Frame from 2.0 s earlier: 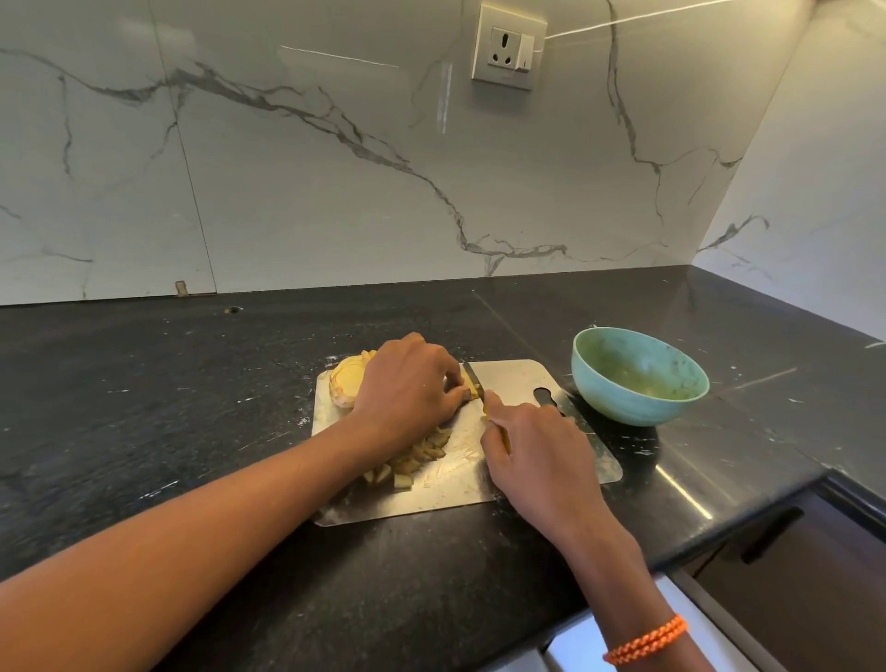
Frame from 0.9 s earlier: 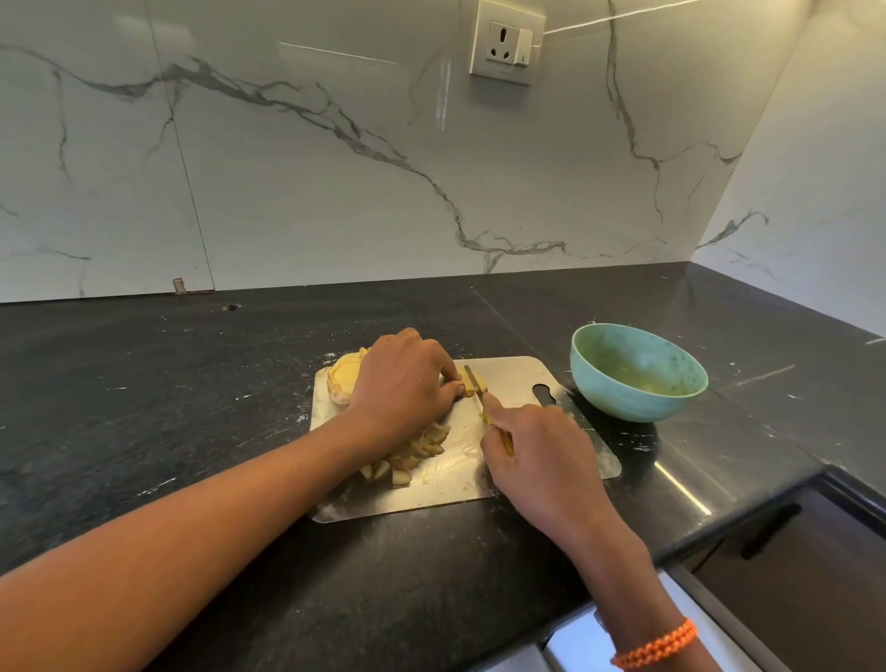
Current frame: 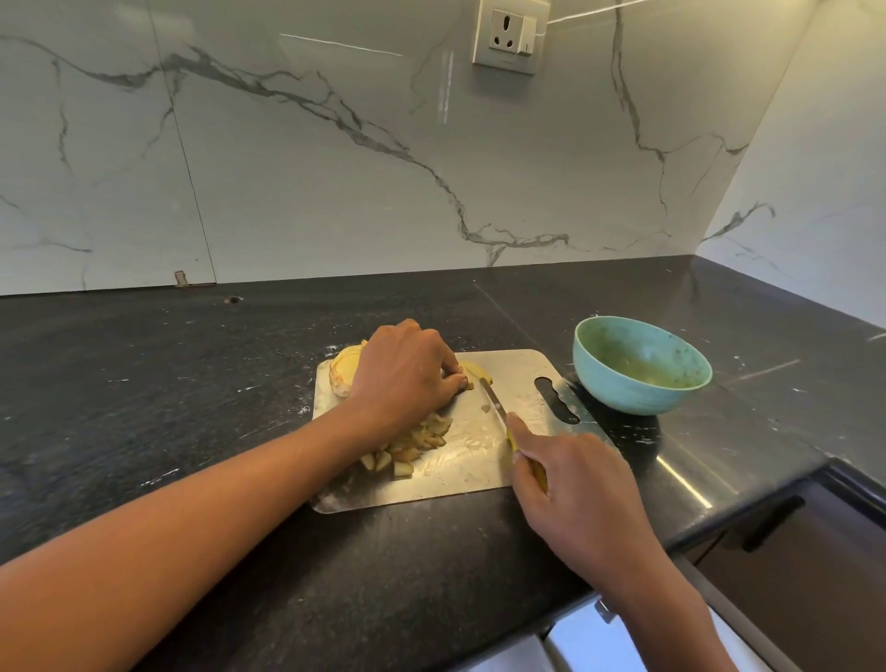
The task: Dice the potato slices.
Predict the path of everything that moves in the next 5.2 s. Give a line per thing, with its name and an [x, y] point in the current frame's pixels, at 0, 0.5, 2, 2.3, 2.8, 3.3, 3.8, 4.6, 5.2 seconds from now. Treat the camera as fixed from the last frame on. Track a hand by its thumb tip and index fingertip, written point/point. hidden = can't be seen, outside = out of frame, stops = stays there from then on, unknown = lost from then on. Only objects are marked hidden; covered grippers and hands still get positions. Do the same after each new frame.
yellow-handled knife: [511, 435] [483, 394] [484, 397] [483, 400] [485, 411] [510, 435] [528, 392] [519, 396] [504, 405]
left hand: [473, 366]/[459, 353] [472, 366]/[458, 356] [455, 349]/[448, 343] [454, 356]/[448, 349] [466, 363]/[459, 359] [466, 364]/[457, 361] [474, 369]/[469, 365] [486, 365]/[478, 347] [457, 364]/[459, 355]
right hand: [510, 447]/[500, 400] [481, 401]/[474, 370] [484, 403]/[475, 368] [484, 406]/[475, 368] [481, 411]/[470, 375] [514, 451]/[503, 408] [531, 402]/[523, 366] [520, 403]/[512, 367] [506, 408]/[493, 372]

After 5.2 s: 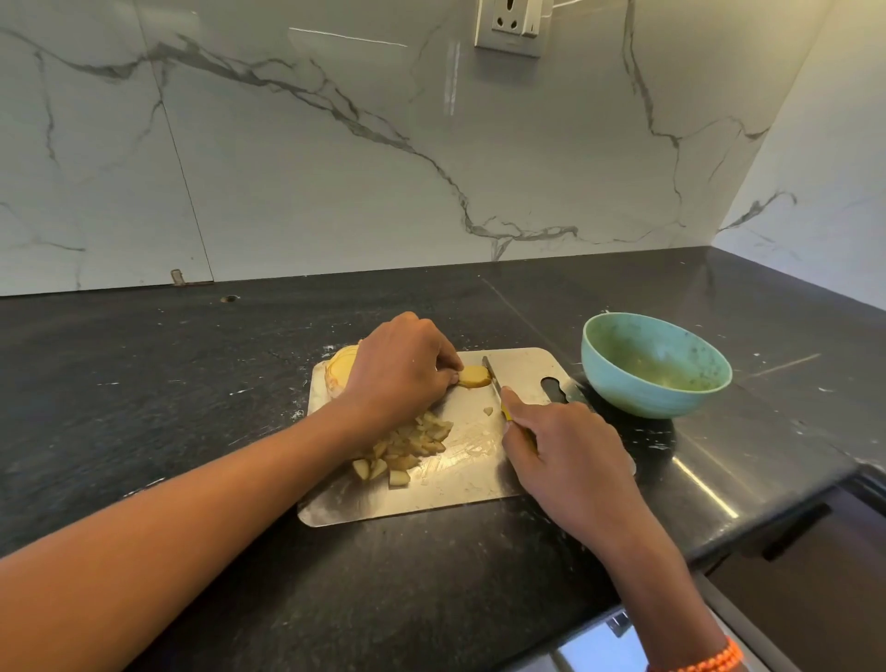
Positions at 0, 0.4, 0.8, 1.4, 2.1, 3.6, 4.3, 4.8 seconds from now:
yellow-handled knife: [507, 409] [509, 402] [520, 391] [500, 407] [515, 434] [512, 433] [484, 398] [493, 415]
left hand: [458, 364]/[461, 355] [461, 363]/[460, 358] [488, 365]/[477, 355] [480, 365]/[469, 360] [478, 367]/[467, 359] [473, 361]/[461, 352] stops
right hand: [509, 413]/[496, 373] [512, 407]/[499, 368] [522, 400]/[514, 359] [501, 412]/[490, 367] [511, 445]/[503, 394] [513, 448]/[500, 403] [486, 407]/[475, 369] [488, 425]/[478, 379]

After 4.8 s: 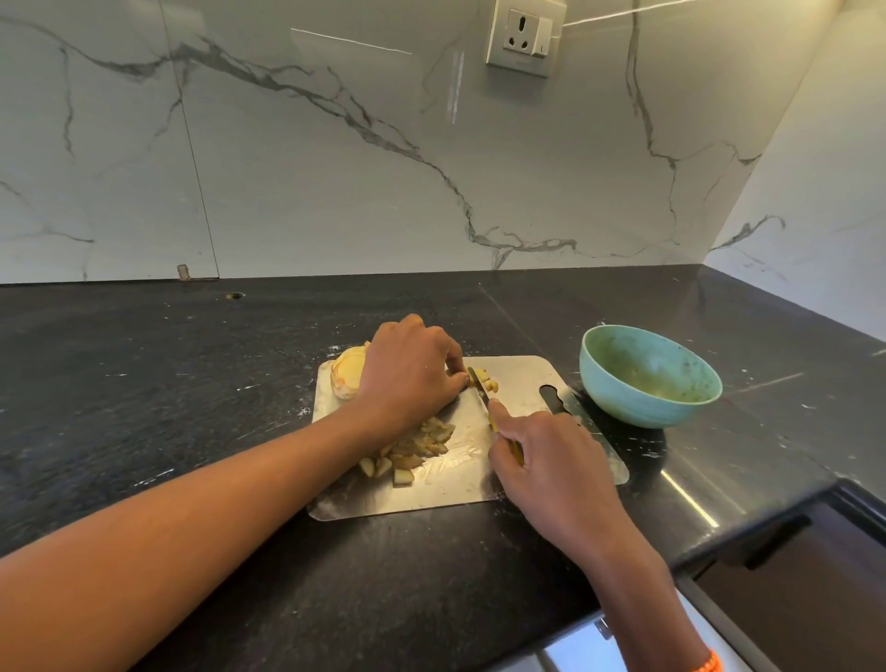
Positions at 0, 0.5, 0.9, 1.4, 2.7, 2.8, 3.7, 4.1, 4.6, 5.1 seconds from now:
yellow-handled knife: [496, 418] [511, 415] [483, 405] [486, 417] [476, 410] [476, 412] [475, 409] [480, 426] [536, 395] [527, 401]
left hand: [475, 364]/[460, 358] [468, 360]/[458, 352] [461, 360]/[457, 354] [468, 363]/[456, 359] [453, 359]/[443, 357] [454, 359]/[443, 357] [442, 352]/[439, 347] [453, 360]/[443, 360] [458, 350]/[453, 337] [465, 366]/[486, 370]
right hand: [491, 428]/[482, 383] [509, 430]/[504, 385] [483, 408]/[474, 370] [483, 426]/[474, 382] [471, 411]/[463, 376] [473, 419]/[465, 377] [475, 414]/[468, 370] [479, 433]/[471, 386] [543, 408]/[538, 377] [536, 406]/[527, 382]

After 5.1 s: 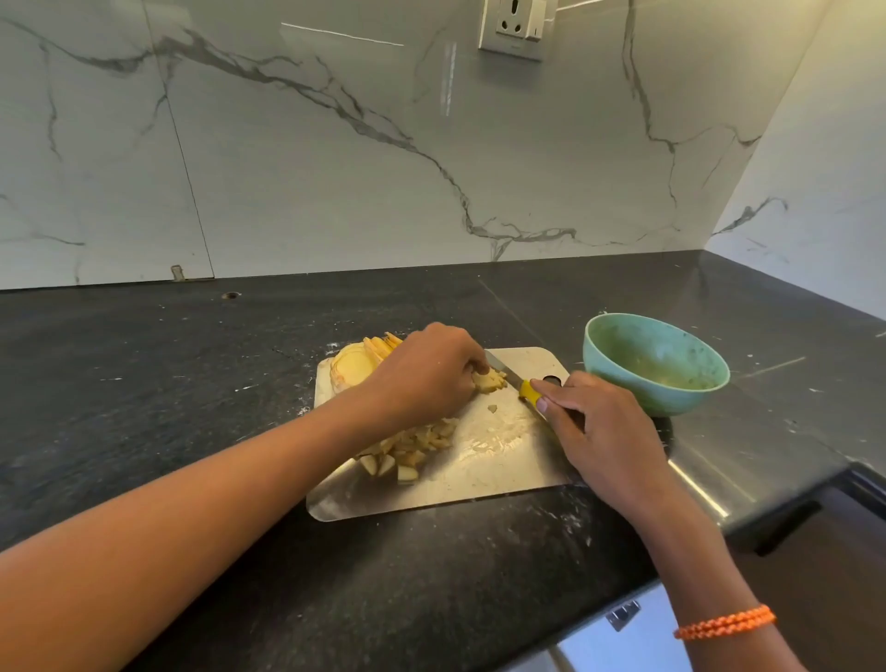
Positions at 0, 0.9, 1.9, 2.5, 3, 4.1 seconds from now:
yellow-handled knife: [530, 394] [495, 408] [521, 394] [543, 391] [538, 399] [508, 391]
potato slice: hidden [418, 359] [421, 347] [483, 381] [478, 381] [476, 374]
left hand: [466, 360]/[488, 362] [422, 341]/[427, 343] [428, 322]/[420, 324] [477, 330]/[471, 329] [467, 361]/[480, 359] [487, 371]/[469, 364]
right hand: [540, 398]/[530, 374] [522, 419]/[505, 387] [543, 401]/[533, 376] [558, 393]/[553, 370] [538, 408]/[541, 385] [507, 397]/[502, 353]

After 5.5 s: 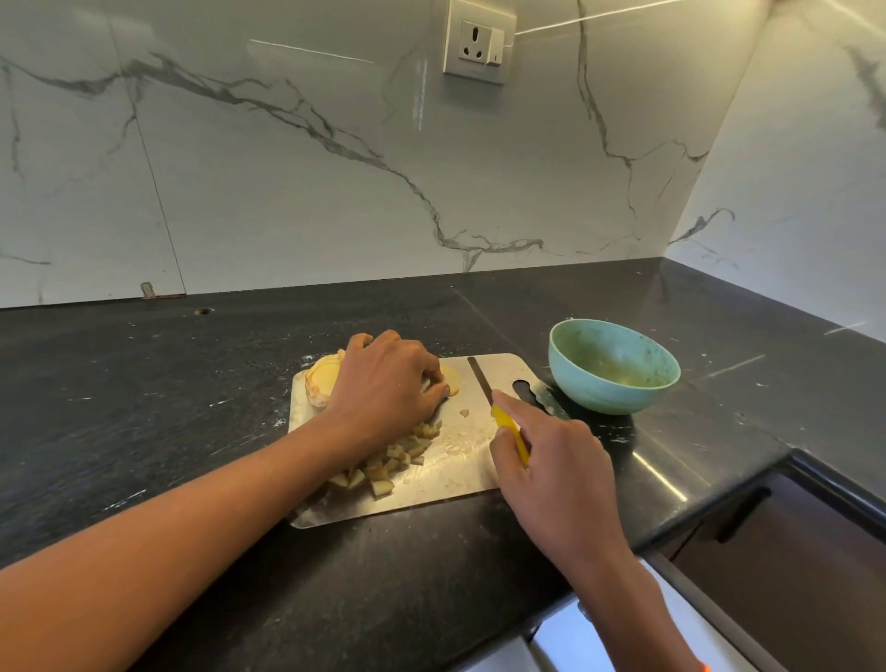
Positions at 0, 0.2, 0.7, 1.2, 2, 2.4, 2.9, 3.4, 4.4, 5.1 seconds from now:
yellow-handled knife: [500, 413] [474, 400] [471, 409] [500, 445] [469, 405] [464, 401] [481, 431] [471, 415] [481, 437] [459, 398]
right hand: [499, 423]/[494, 377] [474, 397]/[466, 360] [467, 409]/[460, 374] [493, 456]/[486, 410] [467, 405]/[458, 370] [465, 399]/[456, 365] [479, 435]/[469, 391] [466, 418]/[457, 379] [479, 441]/[468, 394] [461, 399]/[449, 367]

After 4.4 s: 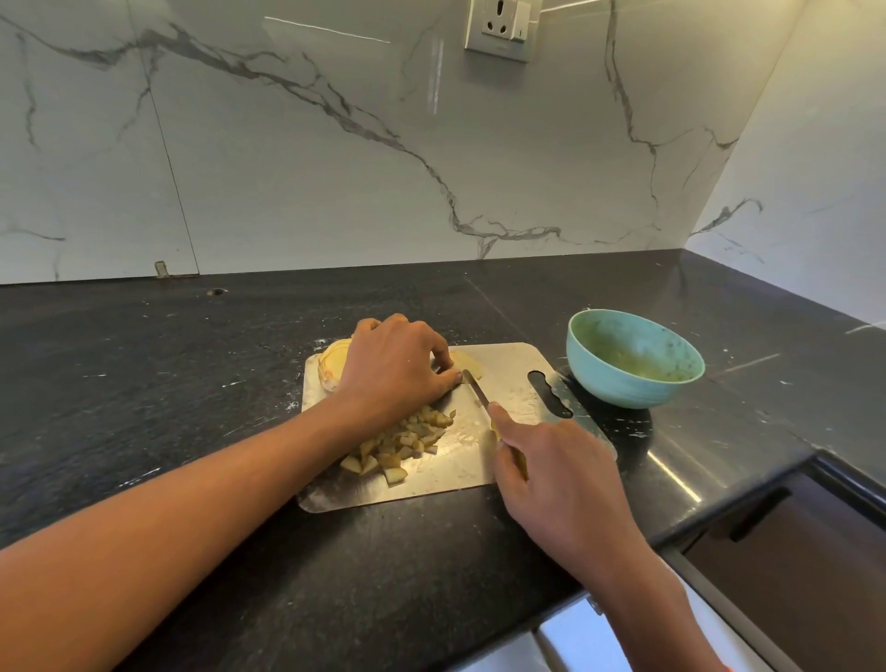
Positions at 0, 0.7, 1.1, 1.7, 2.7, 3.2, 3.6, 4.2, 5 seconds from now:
yellow-handled knife: [497, 427] [475, 387] [474, 396] [503, 427] [474, 394] [471, 398] [498, 425] [522, 381] [521, 387]
left hand: [466, 362]/[446, 357] [462, 358]/[446, 356] [462, 358]/[446, 356] [464, 360]/[445, 356] [439, 347]/[436, 343] [452, 355]/[447, 351] [455, 354]/[446, 350] [463, 360]/[461, 357] [476, 366]/[477, 351]
right hand: [495, 431]/[484, 383] [477, 387]/[465, 355] [471, 395]/[461, 359] [502, 439]/[488, 394] [473, 397]/[463, 359] [470, 401]/[458, 364] [497, 432]/[484, 387] [523, 391]/[511, 353] [526, 389]/[515, 355]

